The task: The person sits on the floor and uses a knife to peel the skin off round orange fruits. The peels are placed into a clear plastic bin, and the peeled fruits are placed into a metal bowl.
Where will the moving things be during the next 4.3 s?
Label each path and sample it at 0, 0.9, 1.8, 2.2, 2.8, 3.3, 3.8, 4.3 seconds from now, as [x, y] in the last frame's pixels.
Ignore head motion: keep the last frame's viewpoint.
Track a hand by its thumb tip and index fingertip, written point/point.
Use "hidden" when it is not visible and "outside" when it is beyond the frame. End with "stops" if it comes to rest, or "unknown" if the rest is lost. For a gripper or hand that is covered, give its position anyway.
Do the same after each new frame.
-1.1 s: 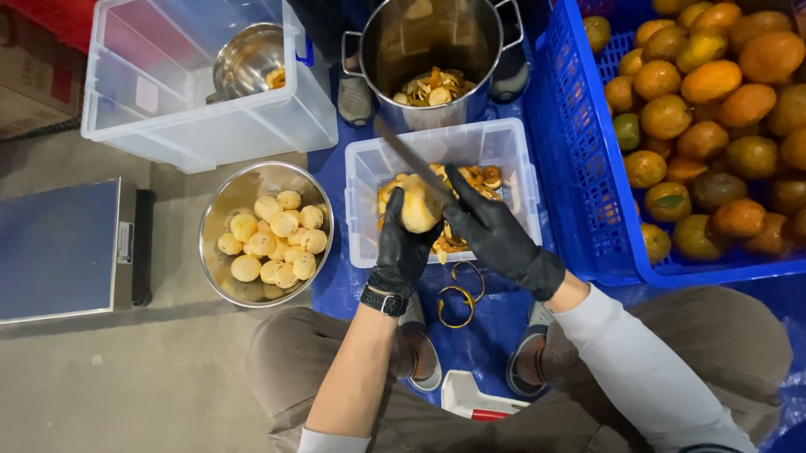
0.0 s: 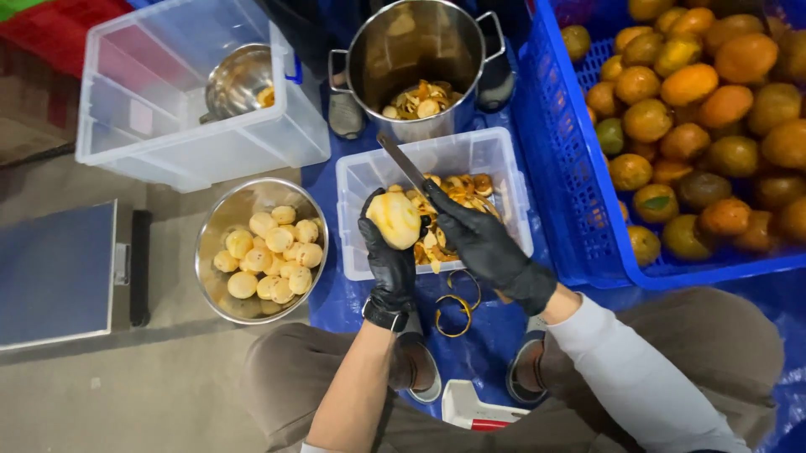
long kitchen knife: [418, 179] [389, 236] [390, 234] [404, 199] [408, 208] [404, 260] [409, 241] [566, 186]
pale peeled orange: [394, 219] [379, 215] [390, 221] [412, 249] [394, 235] [306, 283] [290, 291] hidden
left hand: [362, 220]/[375, 193] [357, 223]/[371, 204] [366, 224]/[360, 208] [395, 203]/[425, 224] [377, 207]/[401, 212] [280, 280]/[296, 279] [320, 239]/[324, 232] [513, 228]/[512, 210]
right hand: [437, 218]/[425, 186] [412, 264]/[411, 216] [419, 261]/[410, 216] [430, 235]/[416, 200] [427, 254]/[425, 207] [417, 285]/[418, 257] [428, 280]/[428, 265] [589, 227]/[592, 205]

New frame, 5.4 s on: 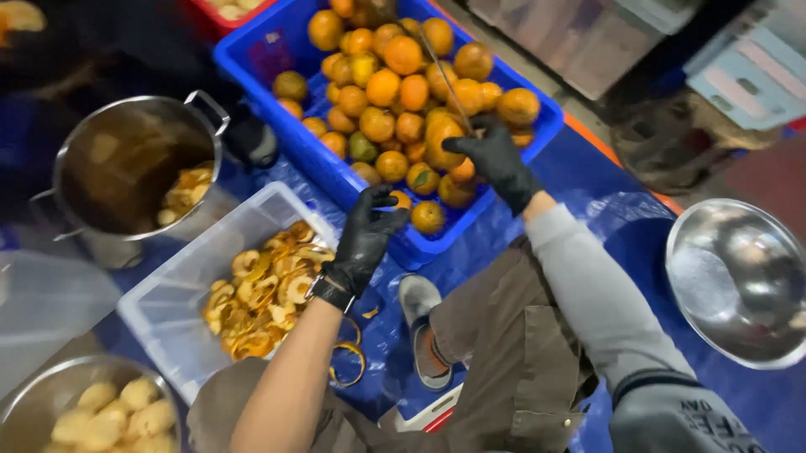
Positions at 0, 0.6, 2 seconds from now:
long kitchen knife: [453, 94] [248, 274] [222, 330]
unpeeled orange: [445, 141] [224, 338] [206, 344]
left hand: [408, 209]/[391, 187] [246, 330]/[200, 317] [209, 340]/[189, 325]
right hand: [442, 144]/[464, 128] [269, 314]/[265, 309] [284, 336]/[248, 323]

